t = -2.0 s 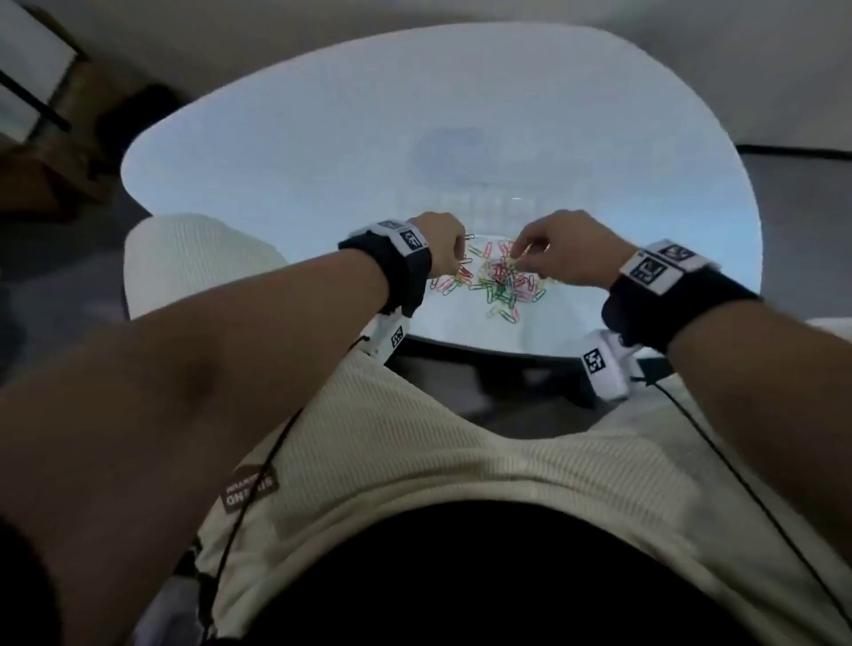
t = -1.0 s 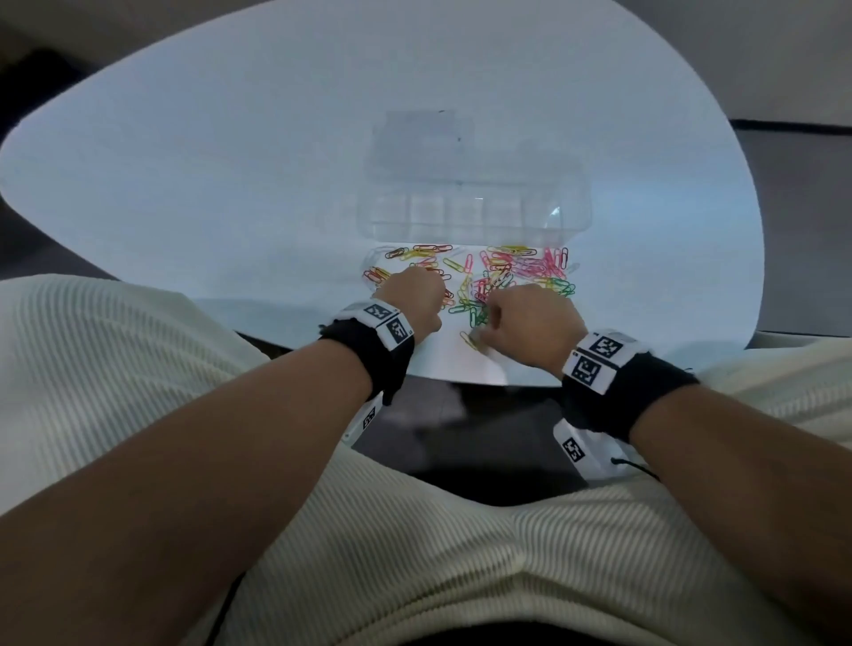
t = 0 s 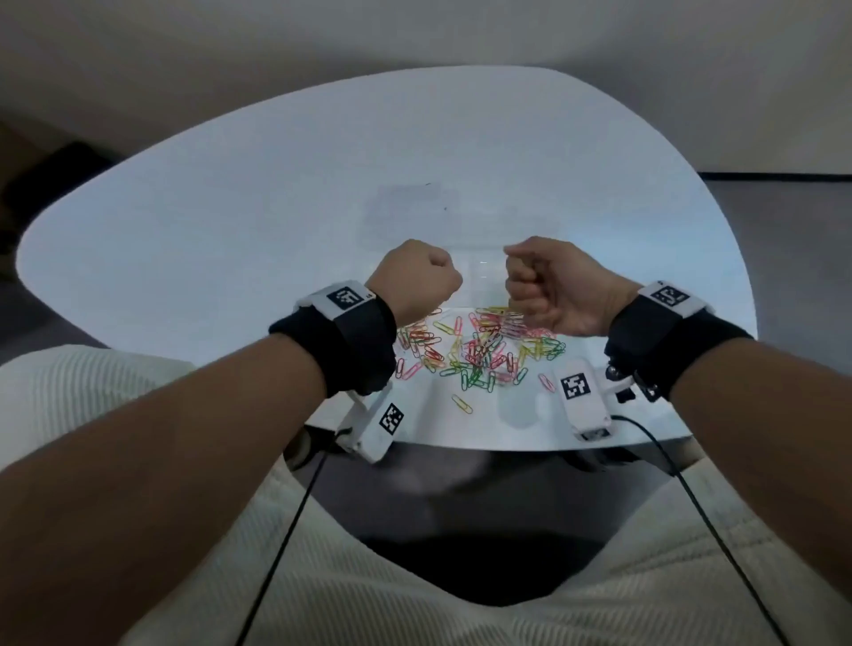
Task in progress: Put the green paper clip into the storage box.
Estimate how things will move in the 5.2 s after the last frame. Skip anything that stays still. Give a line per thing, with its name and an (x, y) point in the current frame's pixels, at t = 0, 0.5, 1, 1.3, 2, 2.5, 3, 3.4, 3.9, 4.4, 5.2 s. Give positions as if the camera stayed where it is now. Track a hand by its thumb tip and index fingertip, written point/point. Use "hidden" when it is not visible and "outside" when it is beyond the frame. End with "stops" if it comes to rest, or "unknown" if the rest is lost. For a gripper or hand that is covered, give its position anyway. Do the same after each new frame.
green paper clips: hidden hidden hidden hidden hidden hidden hidden hidden (591, 264) (534, 274) (534, 274)
left hand: (444, 279)/(445, 294) (456, 374)/(448, 359) (452, 375)/(442, 370) (446, 367)/(441, 358) (456, 353)/(433, 359) (436, 319)/(428, 308) (454, 306)/(444, 298) (471, 292)/(451, 308) (509, 219)/(539, 226) (542, 238)/(536, 246) (440, 363)/(439, 361)
right hand: (507, 254)/(539, 273) (493, 377)/(478, 368) (487, 365)/(486, 369) (499, 347)/(497, 351) (528, 374)/(517, 375) (517, 376)/(532, 364) (502, 365)/(534, 377) (536, 331)/(549, 348) (581, 239)/(576, 242) (567, 203)/(557, 235) (553, 382)/(548, 371)

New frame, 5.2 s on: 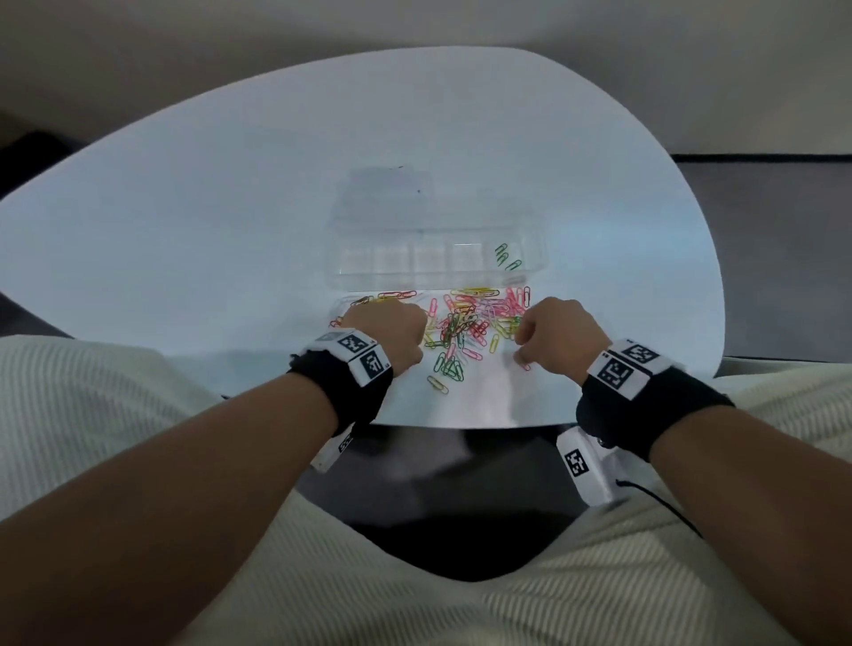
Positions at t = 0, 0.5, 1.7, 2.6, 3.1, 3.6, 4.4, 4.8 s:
left hand: (414, 345)/(414, 343) (460, 338)/(454, 334) (444, 320)/(435, 315) (440, 299)/(436, 303) (458, 236)/(447, 259) (449, 227)/(458, 233) (482, 227)/(485, 236) (427, 345)/(431, 344)
right hand: (526, 360)/(521, 349) (506, 352)/(508, 362) (489, 334)/(498, 346) (494, 329)/(498, 337) (507, 276)/(497, 281) (497, 237)/(488, 231) (540, 258)/(513, 251) (492, 355)/(501, 357)

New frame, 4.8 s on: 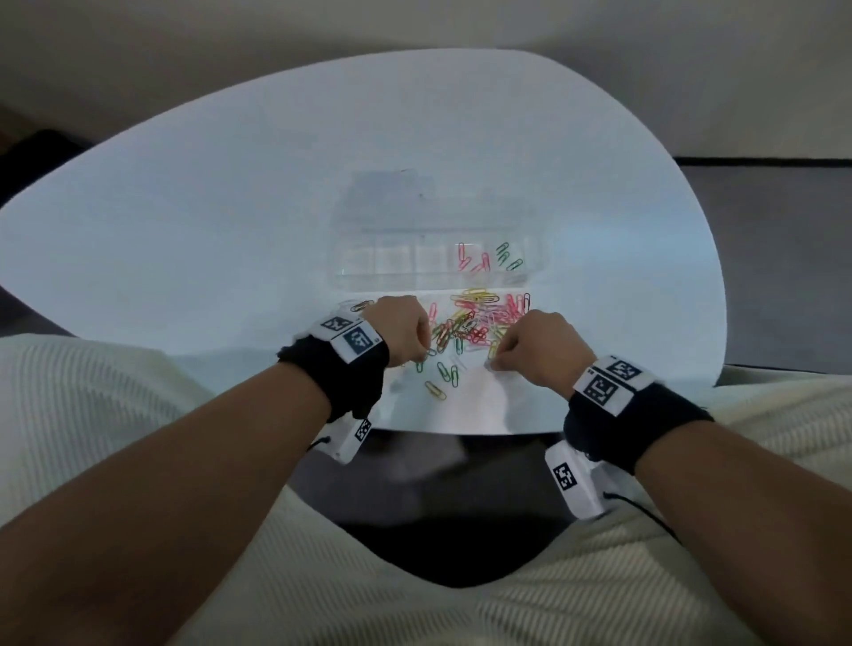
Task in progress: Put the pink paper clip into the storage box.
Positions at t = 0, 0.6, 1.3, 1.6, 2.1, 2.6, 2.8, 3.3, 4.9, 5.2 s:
left hand: (425, 351)/(429, 350) (494, 337)/(504, 331) (468, 340)/(463, 340) (464, 329)/(482, 309) (453, 286)/(453, 303) (493, 327)/(497, 320) (492, 326)/(489, 330) (480, 333)/(479, 341) (424, 218)/(432, 226) (425, 282)/(424, 284)
right hand: (490, 362)/(499, 364) (511, 372)/(532, 363) (521, 344)/(533, 344) (538, 327)/(532, 320) (500, 337)/(509, 339) (498, 360)/(514, 357) (507, 367)/(528, 374) (533, 318)/(546, 331) (457, 218)/(446, 221) (461, 279)/(452, 280)

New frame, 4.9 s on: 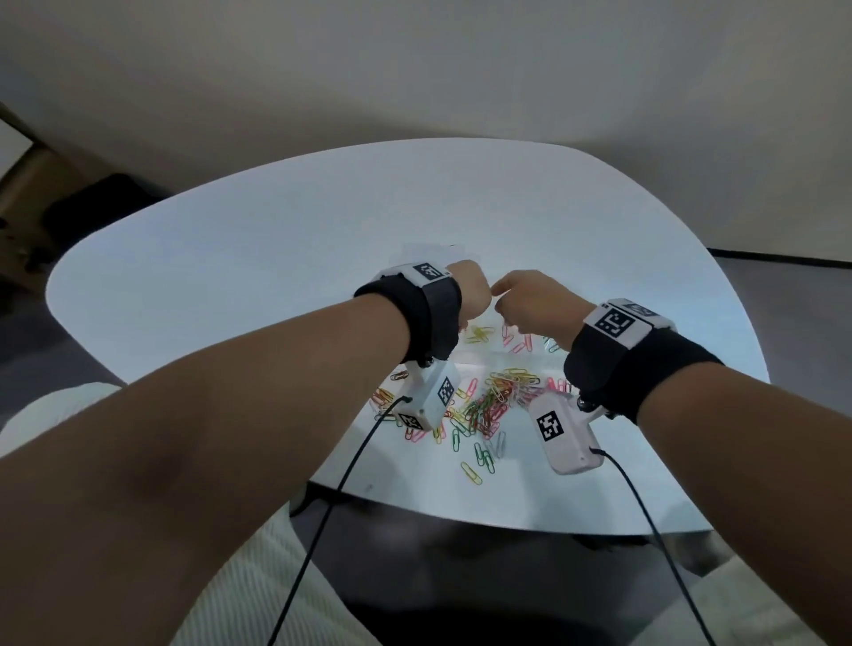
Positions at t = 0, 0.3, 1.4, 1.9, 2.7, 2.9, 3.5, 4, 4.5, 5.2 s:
left hand: (476, 299)/(482, 307) (476, 366)/(474, 367) (448, 435)/(451, 439) (447, 421)/(443, 428) (469, 448)/(459, 432) (456, 448)/(441, 434) (435, 430)/(438, 431) (445, 449)/(432, 437) (447, 415)/(433, 436) (546, 322)/(548, 345)
right hand: (509, 304)/(496, 303) (511, 366)/(501, 365) (493, 463)/(490, 453) (524, 445)/(512, 441) (487, 427)/(474, 429) (468, 429)/(452, 426) (481, 442)/(476, 447) (470, 435)/(471, 432) (453, 449)/(475, 440) (597, 330)/(602, 326)

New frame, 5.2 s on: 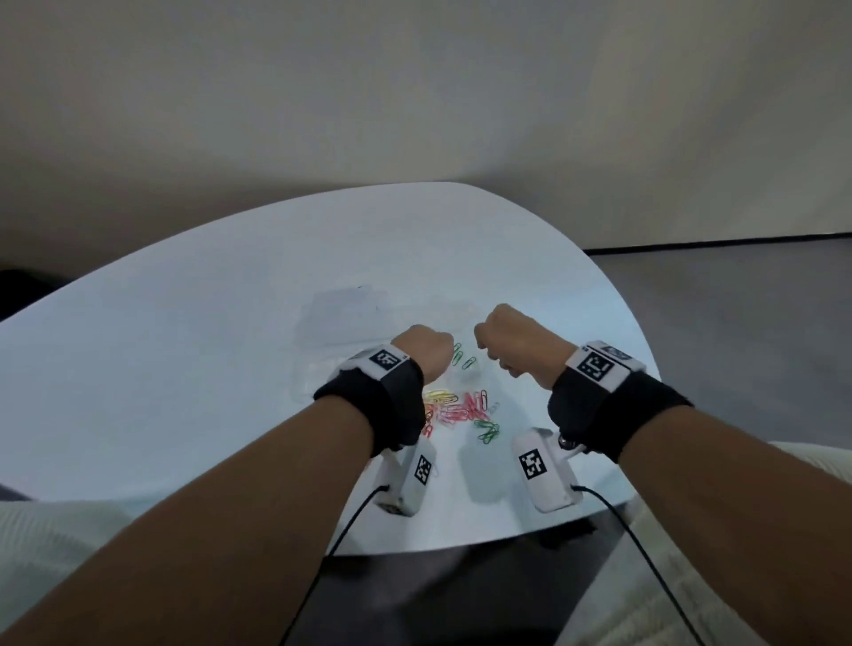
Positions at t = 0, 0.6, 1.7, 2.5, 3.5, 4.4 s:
green paper clips: hidden (458, 335) (461, 355) stops
left hand: (440, 343)/(442, 363) (446, 345)/(466, 337) (440, 425)/(439, 427) (437, 423)/(448, 409) (416, 421)/(418, 424) (407, 407)/(405, 417)
right hand: (484, 341)/(486, 337) (487, 306)/(486, 315) (482, 427)/(504, 425) (476, 410)/(469, 431) (438, 465)/(455, 465) (467, 418)/(474, 429)

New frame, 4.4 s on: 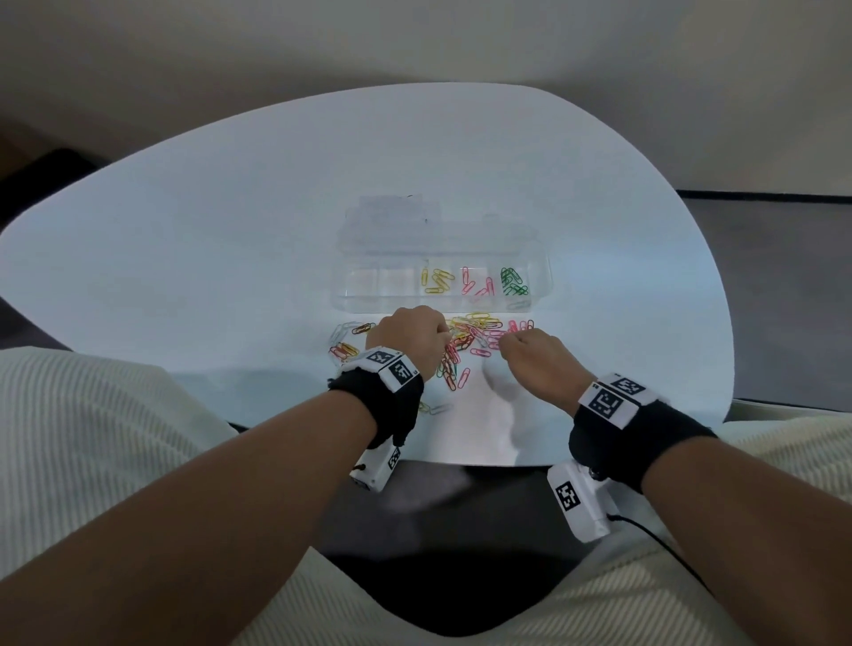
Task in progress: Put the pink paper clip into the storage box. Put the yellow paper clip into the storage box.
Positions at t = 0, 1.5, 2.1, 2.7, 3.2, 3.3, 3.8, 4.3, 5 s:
yellow paper clip: hidden hidden hidden hidden hidden hidden hidden (488, 340) (486, 321)
left hand: (450, 325)/(445, 336) (371, 231)/(382, 244) (412, 259)/(418, 249) (413, 397)/(423, 391) (400, 345)/(400, 357) (393, 332)/(394, 344) (403, 342)/(412, 336) (407, 335)/(400, 340) (410, 325)/(402, 322)
right hand: (512, 344)/(519, 355) (430, 211)/(424, 242) (469, 318)/(459, 331) (495, 326)/(483, 323) (488, 324)/(477, 325) (487, 328)/(477, 333) (508, 331)/(492, 318) (504, 329)/(494, 338) (495, 325)/(491, 331)

